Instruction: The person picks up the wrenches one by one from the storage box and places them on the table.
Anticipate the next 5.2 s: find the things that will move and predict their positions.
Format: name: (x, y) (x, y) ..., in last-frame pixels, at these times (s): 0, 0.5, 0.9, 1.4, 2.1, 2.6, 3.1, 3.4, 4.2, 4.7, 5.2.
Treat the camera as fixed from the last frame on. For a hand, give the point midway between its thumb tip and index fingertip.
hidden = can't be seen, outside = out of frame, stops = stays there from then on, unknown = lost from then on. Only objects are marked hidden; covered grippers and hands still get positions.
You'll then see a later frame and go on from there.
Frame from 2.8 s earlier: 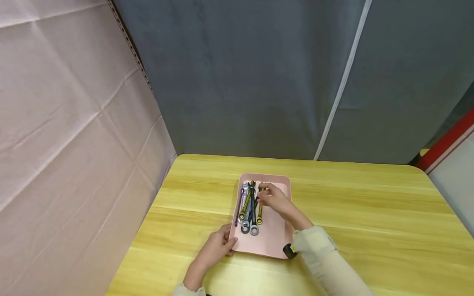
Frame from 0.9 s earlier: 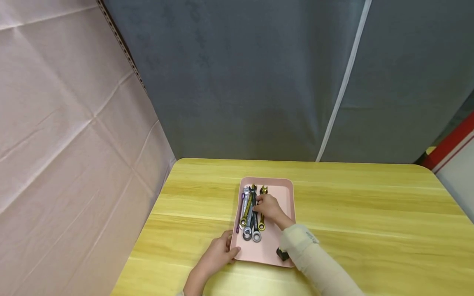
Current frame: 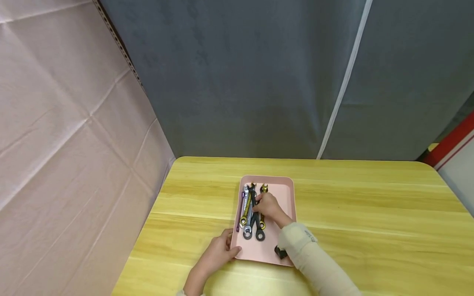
large black combination wrench: (256, 211) (261, 210) (262, 210) (265, 210) (269, 205) (273, 203) (284, 202) (290, 201) (306, 214) (303, 220) (303, 221)
right hand: (254, 208) (256, 207) (258, 207) (260, 207) (265, 198) (271, 194) unknown

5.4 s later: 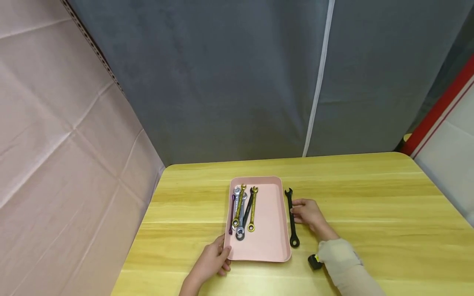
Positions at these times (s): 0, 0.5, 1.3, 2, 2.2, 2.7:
right hand: (292, 209) (292, 210) (294, 207) (289, 192) (282, 188) (265, 186)

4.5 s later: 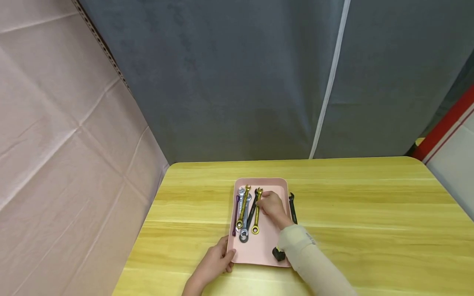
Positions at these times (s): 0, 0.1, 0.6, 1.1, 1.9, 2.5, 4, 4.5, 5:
gold combination wrench: (258, 210) (257, 211) (259, 211) (259, 212) (263, 210) (263, 208) (296, 204) (304, 214) (306, 220)
right hand: (260, 201) (259, 202) (259, 201) (260, 203) (263, 201) (261, 198) (297, 191) (304, 203) (305, 209)

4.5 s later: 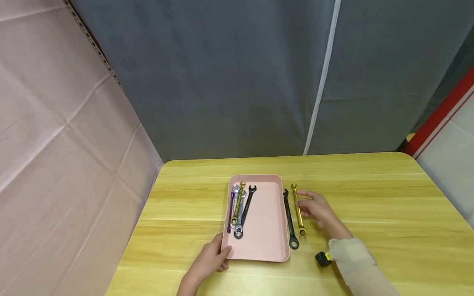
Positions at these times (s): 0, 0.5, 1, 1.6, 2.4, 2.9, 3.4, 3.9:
right hand: (298, 199) (298, 205) (298, 206) (297, 207) (299, 201) (298, 194) (290, 181) (273, 177)

